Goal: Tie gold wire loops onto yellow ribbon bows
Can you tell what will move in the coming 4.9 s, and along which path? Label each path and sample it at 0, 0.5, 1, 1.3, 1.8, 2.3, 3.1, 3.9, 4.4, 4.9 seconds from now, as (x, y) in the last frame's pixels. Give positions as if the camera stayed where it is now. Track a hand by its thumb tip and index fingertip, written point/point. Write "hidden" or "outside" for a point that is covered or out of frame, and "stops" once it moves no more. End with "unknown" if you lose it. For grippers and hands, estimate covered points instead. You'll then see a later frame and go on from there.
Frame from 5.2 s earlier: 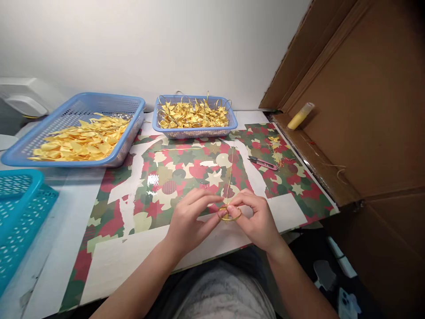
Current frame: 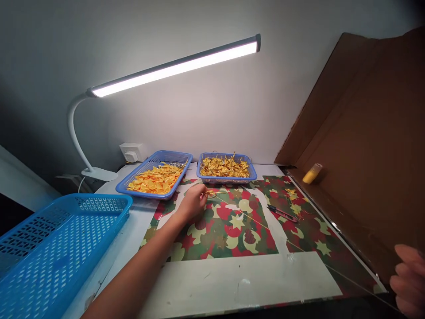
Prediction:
yellow ribbon bow with gold loop and bell: (208, 194) (210, 183) (235, 277) (246, 291) (222, 198) (224, 208) (225, 211) (227, 215) stops
needle with yellow thread: hidden hidden hidden (271, 232) (240, 190) (235, 212) (233, 215) (245, 208) stops
left hand: (209, 194)/(206, 196) (210, 182)/(203, 187) (232, 265)/(226, 262) (242, 283)/(238, 280) (222, 197)/(219, 200) (226, 208)/(223, 210) (226, 209)/(224, 216) (228, 215)/(227, 219) (229, 211)/(228, 217) (228, 212)/(223, 219)

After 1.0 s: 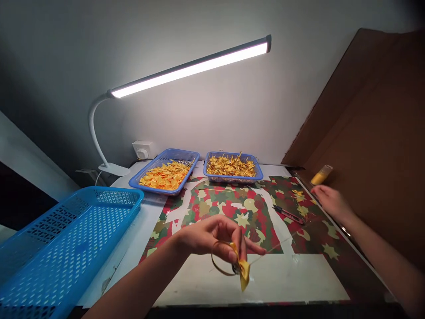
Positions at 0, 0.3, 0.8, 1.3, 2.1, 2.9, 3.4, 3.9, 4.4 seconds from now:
yellow ribbon bow with gold loop and bell: (240, 269) (250, 283) (228, 195) (230, 206) (231, 208) (232, 212) (233, 211) (230, 212) (233, 214)
needle with yellow thread: hidden (275, 232) (246, 189) (240, 210) (238, 213) (250, 207) stops
left hand: (238, 257)/(231, 255) (247, 275)/(242, 273) (227, 195)/(225, 197) (231, 206)/(229, 208) (232, 207)/(230, 213) (233, 212)/(232, 217) (234, 208)/(233, 214) (233, 209)/(228, 216) (234, 213)/(233, 218)

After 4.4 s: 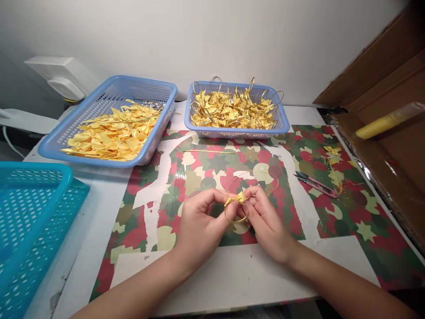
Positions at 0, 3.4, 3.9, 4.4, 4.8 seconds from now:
yellow ribbon bow with gold loop and bell: (237, 200) (223, 182) (226, 181) (226, 183) (236, 193)
needle with yellow thread: (272, 188) hidden hidden (288, 230) (244, 199)
left hand: (240, 202)/(237, 210) (225, 184)/(219, 189) (228, 181)/(219, 189) (231, 186)/(224, 186) (236, 194)/(233, 195)

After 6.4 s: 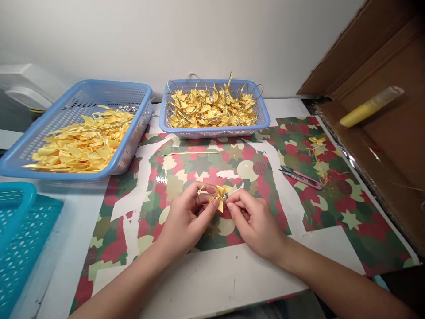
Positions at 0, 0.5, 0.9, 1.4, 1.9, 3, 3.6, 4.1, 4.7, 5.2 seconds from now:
yellow ribbon bow with gold loop and bell: (221, 196) (222, 196) (223, 197) (222, 197) (222, 197) (224, 196) (226, 194) (225, 198) (226, 200) (222, 204)
left hand: (218, 200)/(215, 198) (219, 198)/(216, 200) (219, 197)/(218, 205) (218, 197)/(217, 205) (217, 200)/(217, 209) (214, 199)/(214, 207) (224, 200)/(221, 208) (221, 200)/(215, 200) (224, 205)/(211, 199) (212, 205)/(204, 218)
right hand: (230, 206)/(229, 212) (229, 205)/(229, 212) (230, 204)/(230, 213) (230, 206)/(230, 213) (231, 206)/(230, 213) (231, 204)/(231, 214) (230, 205)/(228, 211) (226, 208)/(224, 215) (224, 207)/(225, 217) (234, 201)/(228, 202)

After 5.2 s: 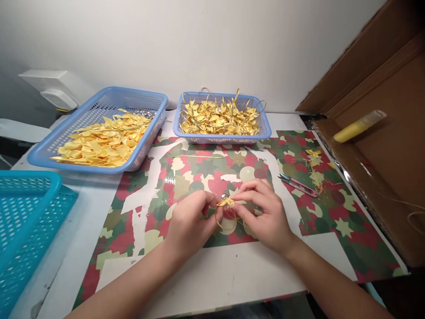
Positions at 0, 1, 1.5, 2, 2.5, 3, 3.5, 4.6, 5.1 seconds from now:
yellow ribbon bow with gold loop and bell: (226, 203) (221, 200) (218, 200) (220, 198) (221, 196) (224, 197) (224, 199) (222, 198) (220, 218)
needle with yellow thread: hidden hidden hidden (280, 180) (242, 187) (249, 186) (246, 186) (263, 184) (300, 146)
left hand: (217, 204)/(210, 214) (210, 200)/(209, 203) (211, 201)/(206, 204) (218, 197)/(213, 198) (224, 201)/(212, 199) (220, 201)/(211, 205) (219, 204)/(214, 209) (217, 201)/(212, 201) (209, 217)/(217, 213)

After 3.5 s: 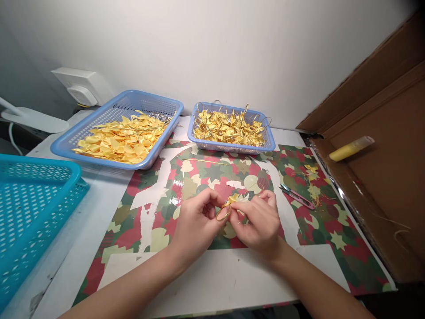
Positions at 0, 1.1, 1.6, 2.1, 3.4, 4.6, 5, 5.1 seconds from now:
yellow ribbon bow with gold loop and bell: (231, 202) (228, 202) (224, 221) (228, 212) (228, 212) (268, 150) (239, 164) (240, 167)
needle with yellow thread: (254, 191) (268, 191) (306, 159) (418, 67) (233, 150) (304, 126) (299, 133) (300, 135)
left hand: (227, 207)/(221, 211) (224, 204)/(219, 204) (214, 220)/(223, 216) (217, 198)/(238, 159) (237, 129)/(250, 140) (249, 172)/(256, 154) (244, 163)/(243, 173) (246, 170)/(245, 175)
right hand: (237, 205)/(233, 210) (299, 166)/(295, 163) unknown

